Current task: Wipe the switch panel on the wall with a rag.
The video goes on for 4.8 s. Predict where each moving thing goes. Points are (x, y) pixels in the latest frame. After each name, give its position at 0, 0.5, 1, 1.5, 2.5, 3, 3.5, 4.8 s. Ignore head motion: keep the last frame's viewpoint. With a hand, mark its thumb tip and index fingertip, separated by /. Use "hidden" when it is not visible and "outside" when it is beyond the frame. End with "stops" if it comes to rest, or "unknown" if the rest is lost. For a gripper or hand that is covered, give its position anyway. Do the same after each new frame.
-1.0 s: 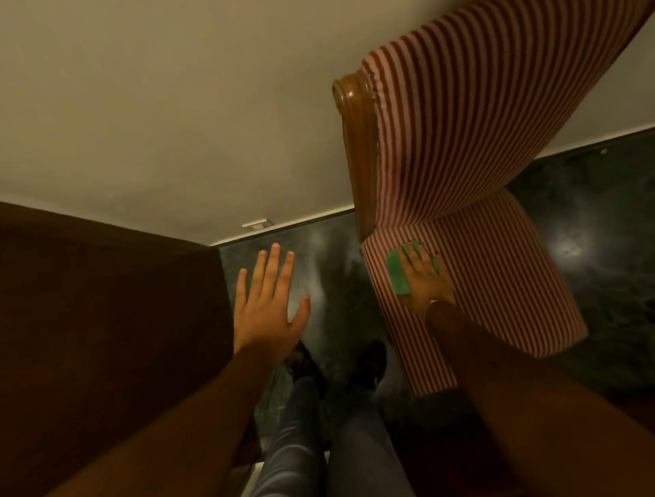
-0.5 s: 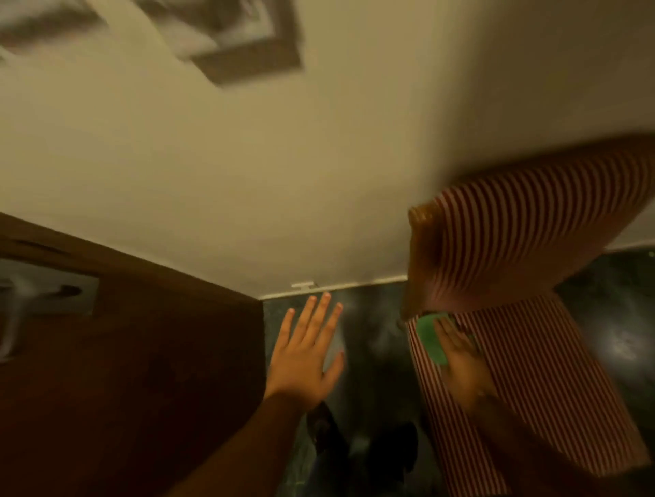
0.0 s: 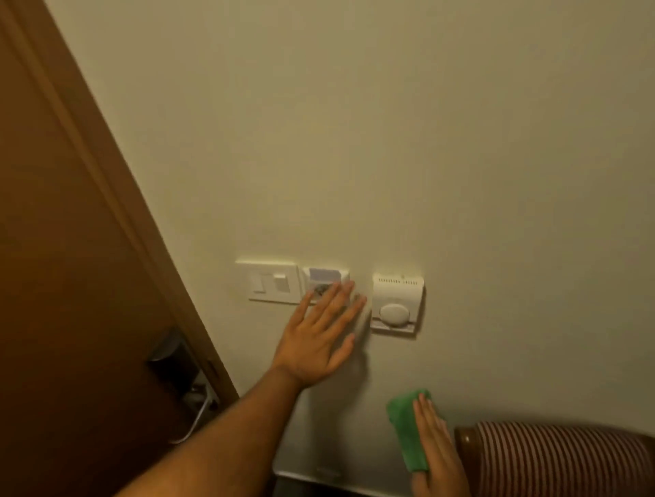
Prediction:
green rag: (413, 427) (342, 362) (346, 328) (338, 318) (315, 319) (310, 322) (309, 318) (329, 310)
left hand: (349, 331)/(355, 289) (277, 166)/(254, 112) (282, 166)/(259, 115) (278, 162)/(257, 117) (275, 162)/(256, 122) stops
right hand: (412, 483)/(406, 426) (347, 394)/(346, 331) (347, 356)/(355, 311) (332, 332)/(345, 299) (314, 340)/(315, 299) (312, 342)/(310, 302) (311, 339)/(311, 298) (328, 329)/(336, 287)

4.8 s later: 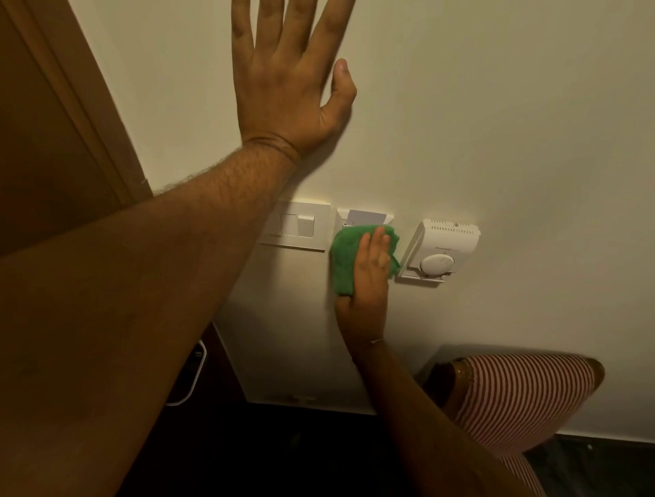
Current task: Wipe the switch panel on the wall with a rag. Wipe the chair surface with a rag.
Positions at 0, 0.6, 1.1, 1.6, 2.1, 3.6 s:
green rag: (361, 258) (334, 255) (347, 255) (362, 256) (336, 252) (484, 474)
left hand: (331, 52)/outside (329, 53)/outside (330, 52)/outside (329, 53)/outside (332, 54)/outside (417, 472)/(409, 427)
right hand: (354, 278)/(376, 233) (328, 280)/(337, 231) (338, 277)/(351, 229) (353, 278)/(376, 231) (335, 277)/(338, 223) outside/(478, 456)

